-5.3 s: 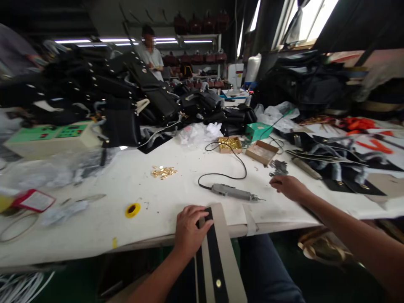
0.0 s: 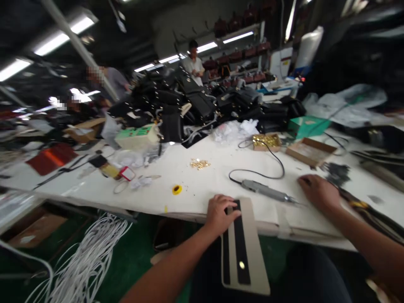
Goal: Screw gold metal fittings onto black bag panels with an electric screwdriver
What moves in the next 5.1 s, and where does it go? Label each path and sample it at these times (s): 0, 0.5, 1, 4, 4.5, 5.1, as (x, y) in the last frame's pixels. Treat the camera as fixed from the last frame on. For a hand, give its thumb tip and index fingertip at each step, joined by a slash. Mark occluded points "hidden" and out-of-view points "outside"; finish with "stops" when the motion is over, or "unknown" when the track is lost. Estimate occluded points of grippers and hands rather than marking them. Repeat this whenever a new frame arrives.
black bag panel with beige backing and wrapped handle: (243, 246) (243, 238) (245, 235) (239, 208) (238, 208) (245, 246)
left hand: (239, 213)/(237, 207) (242, 207)/(239, 204) (243, 206)/(240, 203) (248, 220)/(242, 208) (248, 221)/(241, 209) (241, 214)/(238, 207)

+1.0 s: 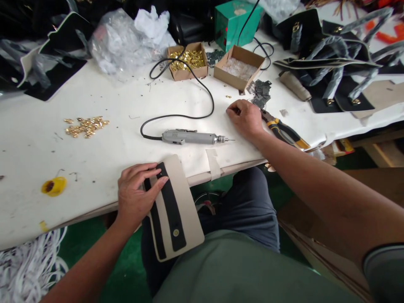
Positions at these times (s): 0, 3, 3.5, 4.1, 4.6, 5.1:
black bag panel with beige backing and wrapped handle: (174, 208) (166, 174) (165, 176) (178, 214) (178, 218) (176, 217)
left hand: (166, 176)/(161, 172) (177, 185)/(171, 172) (177, 187)/(170, 174) (167, 183)/(161, 177) stops

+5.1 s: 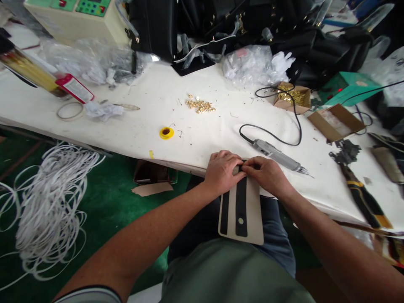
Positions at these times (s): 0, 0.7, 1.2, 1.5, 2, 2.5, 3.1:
right hand: (244, 167)/(244, 169) (243, 167)/(247, 168) (244, 167)/(247, 171) (244, 166)/(247, 170) (244, 167)/(245, 170) (246, 164)/(248, 172) (273, 155)/(275, 148)

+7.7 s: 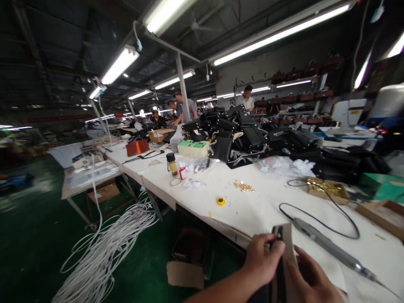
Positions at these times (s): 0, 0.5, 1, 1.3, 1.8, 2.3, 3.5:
black bag panel with beige backing and wrapped handle: (283, 263) (278, 230) (293, 229) (294, 227) (294, 227) (299, 224) (299, 242)
left hand: (281, 240)/(278, 238) (257, 226)/(262, 232) (272, 236)/(280, 240) (273, 238)/(281, 246) (275, 242)/(281, 246) (276, 248)/(283, 253) (262, 222)/(269, 223)
right hand: (288, 255)/(289, 246) (271, 267)/(265, 257) (285, 242)/(287, 243) (285, 244)/(287, 243) (285, 243)/(290, 252) (288, 239)/(295, 268) (298, 257)/(303, 273)

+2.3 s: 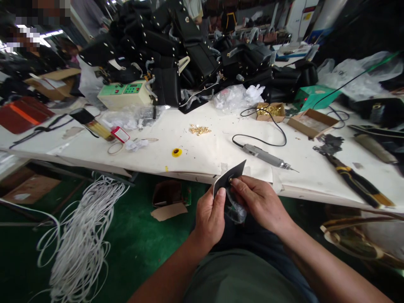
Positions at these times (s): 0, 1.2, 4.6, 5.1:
black bag panel with beige backing and wrapped handle: (230, 194) (235, 206) hidden hidden
left hand: (223, 189)/(230, 187) (209, 169)/(218, 166) (275, 202)/(266, 201) unknown
right hand: (233, 179)/(239, 199) (242, 188)/(245, 195) (344, 189)/(320, 196) (317, 152)/(316, 151)

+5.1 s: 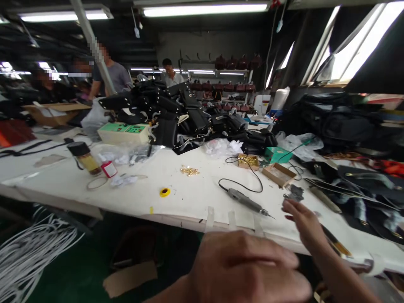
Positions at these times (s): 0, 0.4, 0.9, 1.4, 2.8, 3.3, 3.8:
small awl with off-white handle: (141, 177) (141, 177) (141, 177) (141, 177) (143, 179) (143, 179) (165, 176)
right hand: (285, 200)/(286, 200) (224, 194)/(225, 191) (188, 155)/(189, 152) (181, 171)/(183, 172) (145, 180)/(145, 182) (142, 178)/(143, 183) (166, 177)/(160, 183)

